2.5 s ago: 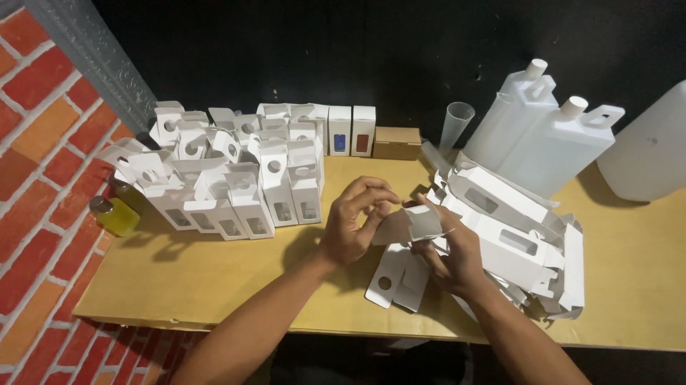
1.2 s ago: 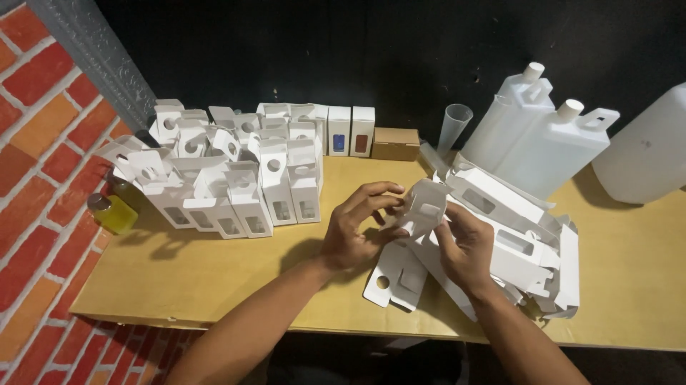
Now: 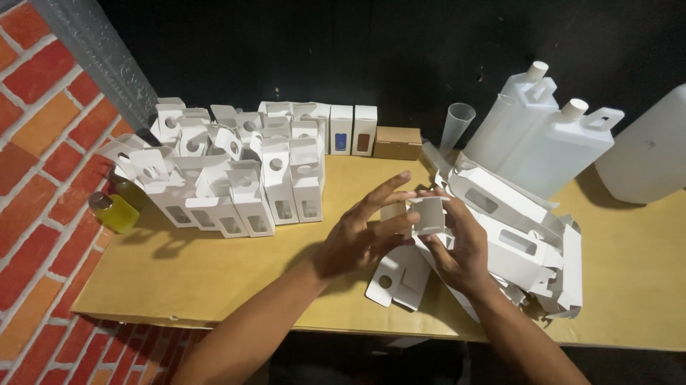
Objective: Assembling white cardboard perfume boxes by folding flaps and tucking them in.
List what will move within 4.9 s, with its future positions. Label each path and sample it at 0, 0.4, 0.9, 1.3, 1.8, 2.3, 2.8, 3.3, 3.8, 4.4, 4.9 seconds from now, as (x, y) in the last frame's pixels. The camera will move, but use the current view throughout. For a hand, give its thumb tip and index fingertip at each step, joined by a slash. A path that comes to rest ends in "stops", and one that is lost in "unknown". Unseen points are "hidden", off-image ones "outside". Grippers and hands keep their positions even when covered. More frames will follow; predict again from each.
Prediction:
left hand: (412, 234)/(421, 218) (414, 238)/(408, 217) (415, 236)/(408, 225) (412, 236)/(409, 230) (408, 237)/(413, 232) (410, 244)/(421, 240) (409, 242)/(421, 238) (412, 236)/(421, 240) (409, 233)/(425, 241) (408, 225)/(418, 233) (403, 221)/(407, 228)
right hand: (423, 234)/(438, 189) (420, 230)/(439, 205) (415, 234)/(448, 216) (416, 232)/(443, 217) (422, 240)/(437, 238) (422, 238)/(439, 222) (427, 246)/(432, 246) (432, 245)/(459, 236) (424, 232)/(442, 218) (419, 233)/(422, 230) (415, 234)/(416, 233)

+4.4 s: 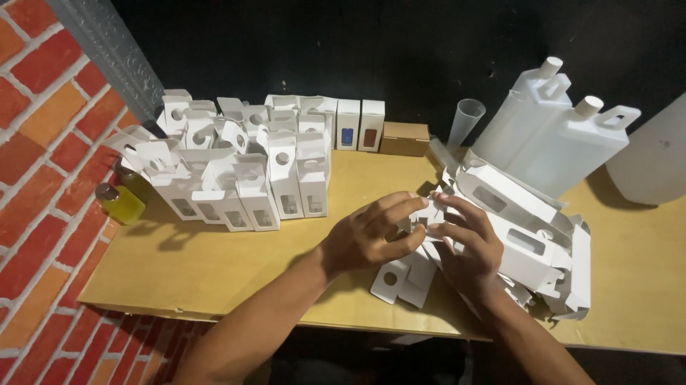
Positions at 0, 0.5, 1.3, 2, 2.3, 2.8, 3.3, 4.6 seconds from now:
white cardboard perfume box with window: (421, 217) (418, 211) (420, 211) (423, 212) (419, 208) (410, 202) (413, 203) (404, 196)
left hand: (415, 222)/(425, 230) (410, 217)/(414, 225) (415, 220)/(419, 223) (410, 226)/(411, 227) (412, 225)/(418, 231) (422, 238)/(425, 243) (423, 238)/(426, 242) (416, 234)/(415, 243)
right hand: (425, 230)/(429, 227) (422, 231)/(423, 230) (422, 232)/(422, 233) (431, 234)/(434, 237) (451, 251)/(442, 235) (429, 233)/(445, 218) (432, 230)/(439, 227) (439, 236)/(442, 235)

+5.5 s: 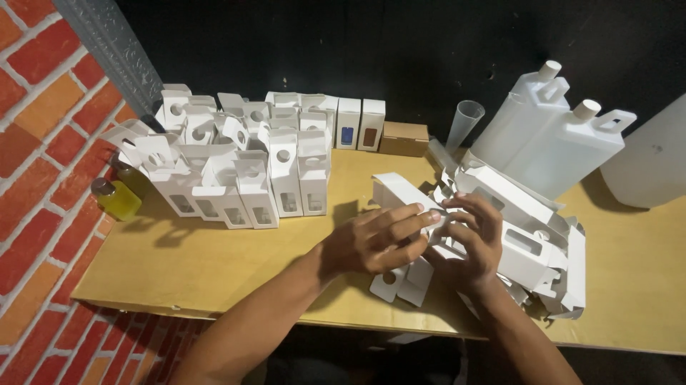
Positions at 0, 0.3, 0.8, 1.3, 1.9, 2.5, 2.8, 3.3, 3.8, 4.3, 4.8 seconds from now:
white cardboard perfume box with window: (407, 200) (408, 201) (410, 201) (412, 206) (409, 205) (423, 210) (418, 208) (418, 183) (434, 189) (436, 196) (434, 195)
left hand: (423, 238)/(423, 240) (423, 237)/(423, 239) (422, 239)/(421, 239) (417, 236)/(420, 234) (410, 232)/(423, 239) (412, 235)/(422, 238) (409, 233)/(420, 232) (409, 222)/(423, 224) (432, 249)/(447, 246) (432, 241)/(442, 213) (431, 243)/(432, 199)
right hand: (420, 235)/(438, 229) (418, 241)/(435, 233) (421, 240)/(437, 231) (430, 238)/(441, 238) (429, 232)/(439, 239) (430, 246)/(447, 235) (419, 238)/(447, 205) (429, 268)/(457, 205) (458, 219)/(436, 196) (453, 219)/(420, 205) (456, 213)/(413, 200)

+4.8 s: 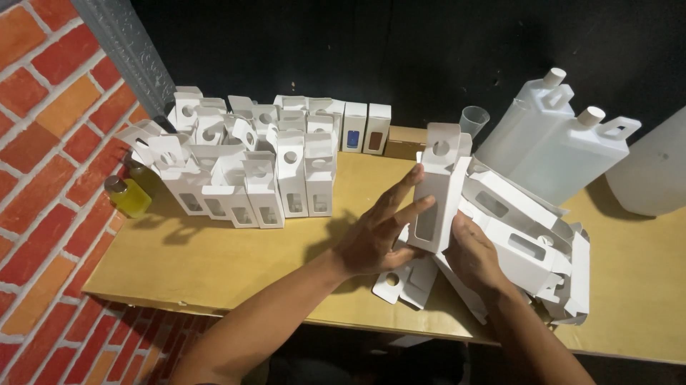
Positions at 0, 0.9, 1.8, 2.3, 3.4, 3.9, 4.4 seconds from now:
white cardboard perfume box with window: (438, 198) (451, 202) (447, 242) (444, 239) (447, 230) (438, 228) (437, 227)
left hand: (435, 246)/(437, 202) (440, 250)/(449, 224) (417, 220)/(434, 205) (415, 216)/(435, 202) (422, 220)/(437, 192) (419, 216)/(430, 188) (416, 219)/(425, 187)
right hand: (460, 216)/(417, 203) (437, 249)/(427, 229) (431, 242)/(441, 186) (422, 235)/(439, 184) (437, 228)/(448, 189) (425, 233)/(443, 189) (427, 228)/(442, 190)

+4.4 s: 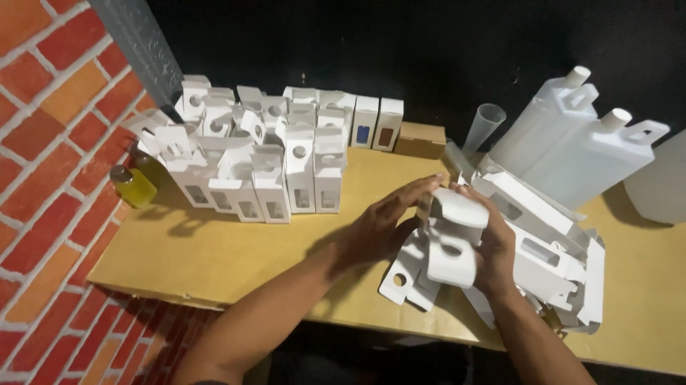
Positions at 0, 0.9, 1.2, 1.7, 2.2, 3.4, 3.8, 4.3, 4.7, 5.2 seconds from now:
white cardboard perfume box with window: (452, 227) (482, 190) (486, 189) (480, 170) (463, 173) (473, 178) (481, 184) (469, 192) (464, 213) (463, 238)
left hand: (431, 218)/(442, 184) (442, 234)/(456, 225) (439, 246)/(446, 235) (446, 254)/(453, 214) (438, 222)/(442, 176) (437, 227)/(440, 186) (446, 230)/(439, 183) (445, 233)/(438, 182) (436, 226)/(434, 183) (431, 217)/(446, 198)
right hand: (441, 227)/(459, 188) (501, 223)/(467, 203) (497, 222)/(467, 212) (484, 223)/(483, 180) (496, 233)/(490, 182) (469, 232)/(449, 200) (469, 233)/(447, 214) (464, 232)/(448, 205) (456, 227)/(461, 181) (440, 232)/(457, 187)

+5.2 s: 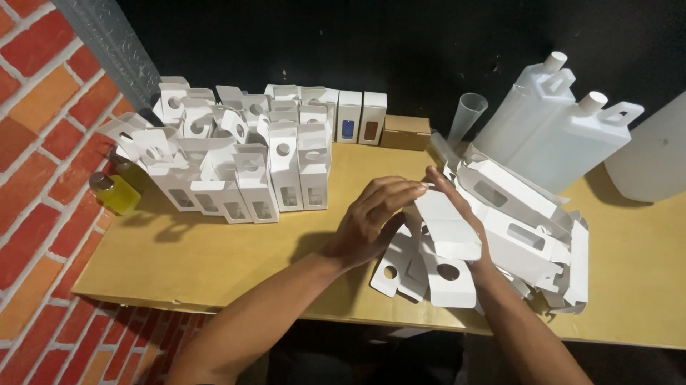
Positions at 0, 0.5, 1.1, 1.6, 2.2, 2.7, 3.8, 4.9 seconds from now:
white cardboard perfume box with window: (445, 230) (418, 186) (393, 177) (396, 173) (339, 176) (327, 177) (355, 144) (335, 131)
left hand: (412, 211)/(425, 191) (410, 205)/(399, 166) (393, 203)/(374, 151) (386, 199)/(385, 151) (426, 243)/(433, 244) (425, 246)/(431, 247) (425, 249)/(425, 246) (417, 241)/(419, 239)
right hand: (423, 225)/(436, 180) (433, 208)/(441, 173) (412, 224)/(416, 181) (394, 207)/(391, 180) (343, 196)/(341, 165) (332, 193)/(333, 164) (355, 166)/(363, 146) (337, 155)/(353, 132)

